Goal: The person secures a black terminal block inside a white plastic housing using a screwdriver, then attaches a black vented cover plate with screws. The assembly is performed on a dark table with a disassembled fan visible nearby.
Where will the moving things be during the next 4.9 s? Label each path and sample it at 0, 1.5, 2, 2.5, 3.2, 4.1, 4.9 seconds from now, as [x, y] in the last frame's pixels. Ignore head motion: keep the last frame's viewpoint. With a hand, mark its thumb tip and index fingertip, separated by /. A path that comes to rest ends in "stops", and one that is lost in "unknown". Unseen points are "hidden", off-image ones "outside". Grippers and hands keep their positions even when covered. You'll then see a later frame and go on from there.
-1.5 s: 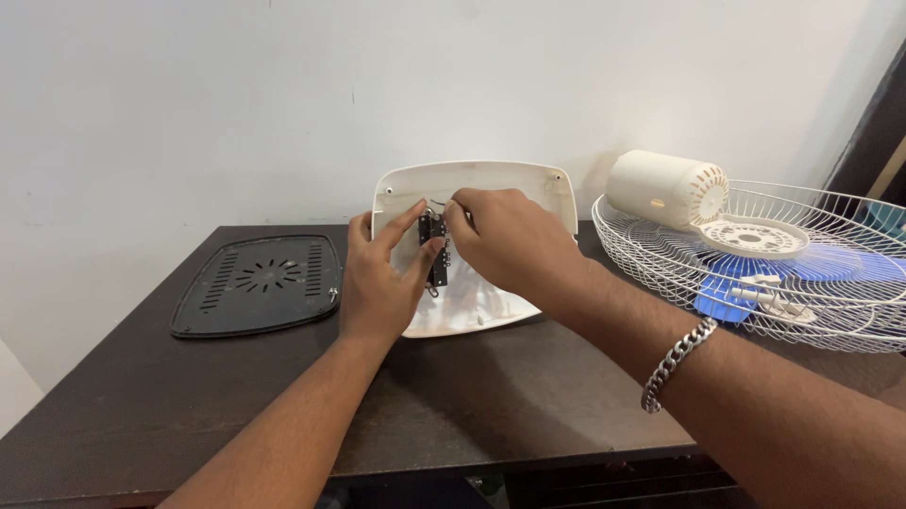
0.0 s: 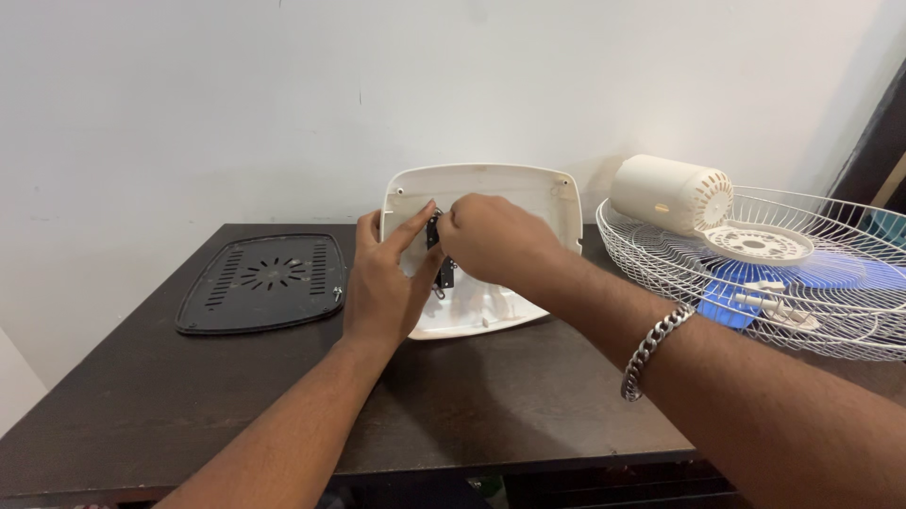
right hand: [452, 221]/[465, 245] [460, 222]/[472, 221] [458, 213]/[479, 219] [470, 217]/[474, 206] [452, 200]/[463, 205] [465, 205]/[462, 207] [465, 203]/[478, 201]

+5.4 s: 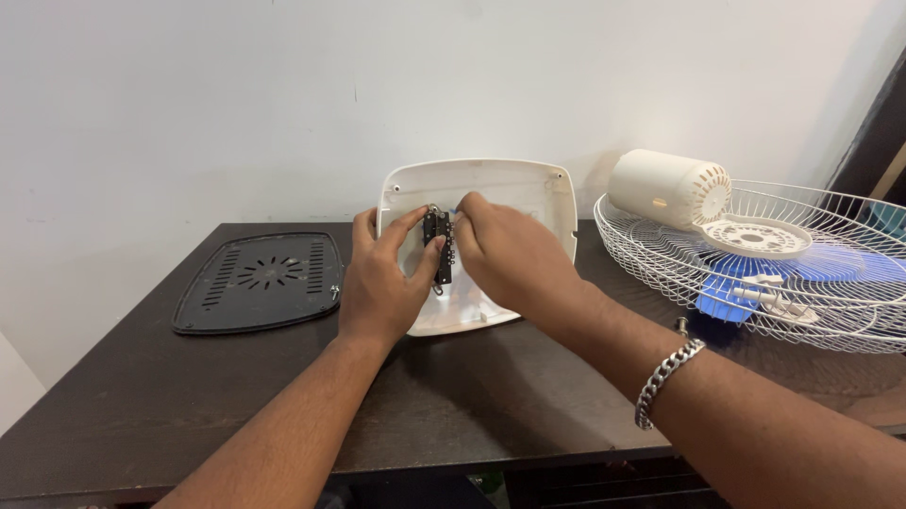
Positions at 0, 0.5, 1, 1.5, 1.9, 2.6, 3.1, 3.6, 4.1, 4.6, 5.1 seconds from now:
small blue screwdriver: [454, 215] [449, 217] [446, 216] [445, 216] [446, 216] [444, 212] [450, 194] [457, 175] [471, 209] [460, 212] [455, 212]
left hand: [441, 246]/[421, 212] [440, 244]/[423, 210] [440, 245]/[422, 210] [440, 246]/[422, 212] [440, 244]/[422, 210] [446, 250]/[427, 209] [436, 257]/[430, 206] [446, 247]/[425, 203] [438, 245]/[426, 202] [441, 245]/[411, 191] [447, 247]/[386, 177]
right hand: [462, 218]/[469, 223] [456, 224]/[468, 232] [454, 225]/[467, 236] [455, 225]/[468, 236] [456, 227]/[469, 237] [450, 221]/[461, 239] [448, 222]/[452, 215] [465, 167]/[444, 188] [459, 205]/[464, 216] [449, 215]/[452, 216] [449, 214]/[456, 216]

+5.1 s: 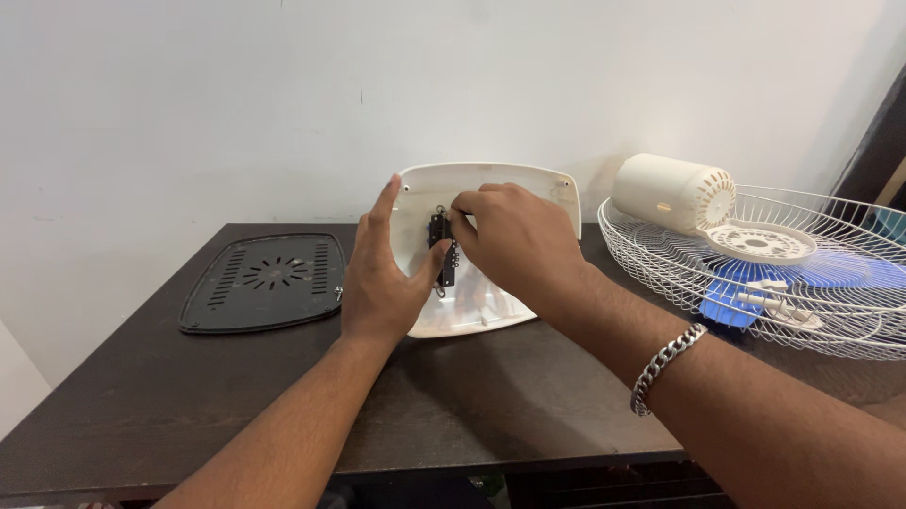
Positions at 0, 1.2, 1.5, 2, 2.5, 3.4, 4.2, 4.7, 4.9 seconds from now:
small blue screwdriver: [460, 215] hidden hidden [463, 193] [468, 218] [467, 215] hidden hidden hidden
right hand: [454, 216]/[460, 218] [459, 214]/[448, 235] [452, 214]/[444, 221] [473, 200]/[446, 207] [456, 218]/[456, 225] [456, 216]/[454, 223] [452, 225]/[464, 245] [452, 218]/[442, 221] [450, 221]/[442, 213]

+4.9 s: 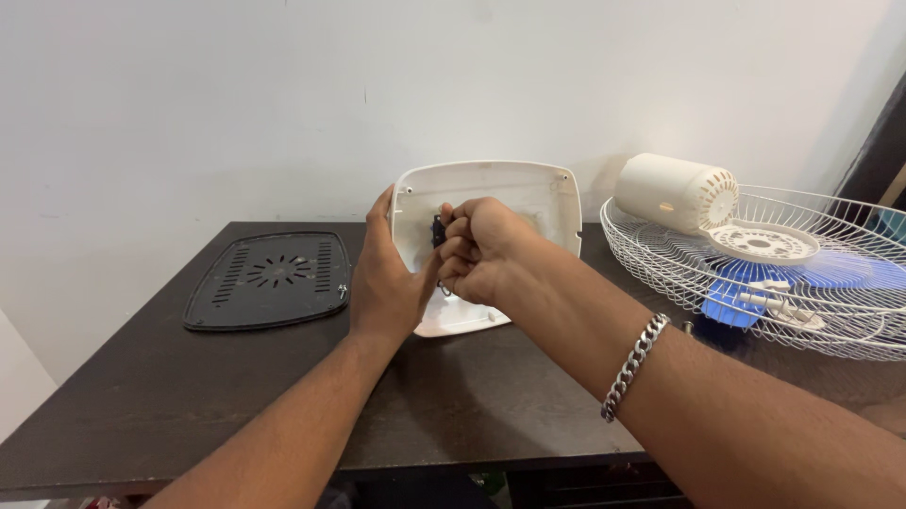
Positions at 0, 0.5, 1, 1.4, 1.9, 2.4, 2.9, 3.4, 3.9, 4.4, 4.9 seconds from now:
small blue screwdriver: hidden hidden hidden hidden hidden hidden [520, 201] [617, 288] [613, 311] stops
left hand: [448, 248]/[390, 189] [434, 239]/[393, 186] [433, 239]/[391, 185] [434, 239]/[390, 188] [441, 240]/[388, 190] [431, 245]/[388, 190] [429, 238]/[380, 182] [364, 226]/[353, 225] [326, 314]/[321, 289] [325, 313]/[331, 302] [323, 311]/[330, 302]
right hand: [455, 218]/[447, 210] [484, 184]/[474, 190] [463, 216]/[474, 233] [457, 218]/[479, 238] [449, 225]/[473, 233] [459, 216]/[445, 218] [519, 197]/[514, 203] [613, 289]/[619, 301] [599, 312]/[615, 306] [596, 316]/[606, 312] [592, 317]/[602, 312]

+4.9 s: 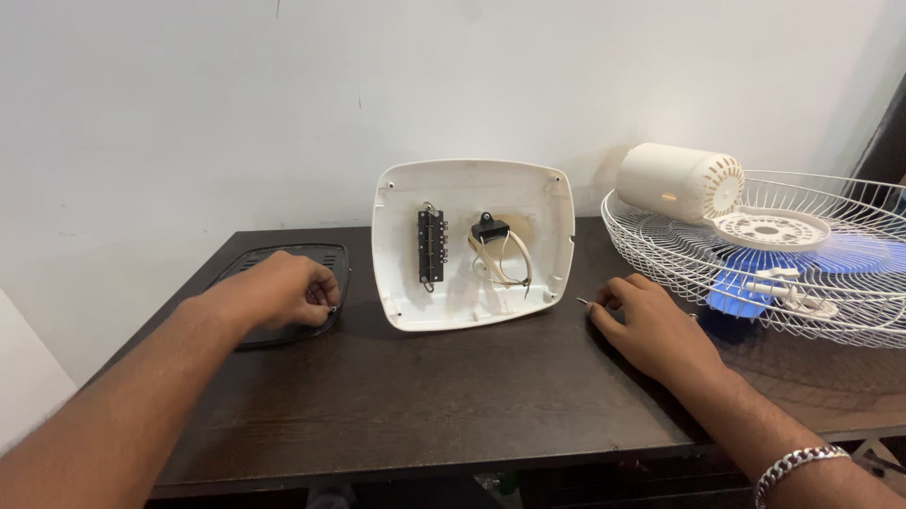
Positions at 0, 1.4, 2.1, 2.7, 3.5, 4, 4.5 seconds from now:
small bunch of screws: [331, 308] [532, 340] [540, 331] [538, 334] hidden hidden hidden
left hand: [322, 315]/[329, 306] [532, 330]/[535, 316] [320, 316]/[323, 300] [330, 305]/[324, 298] [541, 303]/[543, 291] [538, 353]/[540, 340] [535, 352]/[538, 342]
right hand: [593, 313]/[605, 308] [531, 316]/[503, 313] [543, 295]/[525, 305] [542, 296]/[517, 305] [598, 262]/[602, 287] [593, 291]/[597, 287] [598, 281]/[604, 281]

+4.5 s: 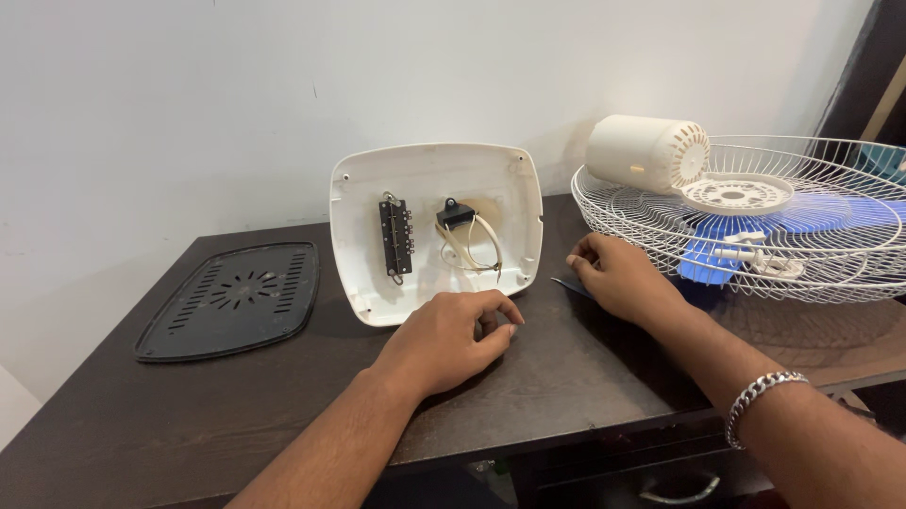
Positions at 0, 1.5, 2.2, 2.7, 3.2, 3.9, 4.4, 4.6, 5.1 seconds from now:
black vented cover plate: [238, 293] [90, 100] [442, 161] [449, 236] [444, 233] [439, 227] [432, 232] stops
left hand: [509, 338]/[512, 328] [43, 147]/[37, 130] [368, 272]/[338, 149] [348, 249]/[333, 211] [344, 232]/[329, 202] [342, 215]/[326, 179] [338, 220]/[317, 184] [342, 222]/[318, 183] [363, 233]/[295, 190]
right hand: [571, 260]/[577, 259] [488, 269]/[485, 283] [541, 196]/[527, 189] [531, 238]/[549, 195] [539, 229]/[546, 205] [539, 208]/[518, 205] [531, 199]/[520, 215] [527, 202]/[527, 207] [529, 209]/[539, 185]

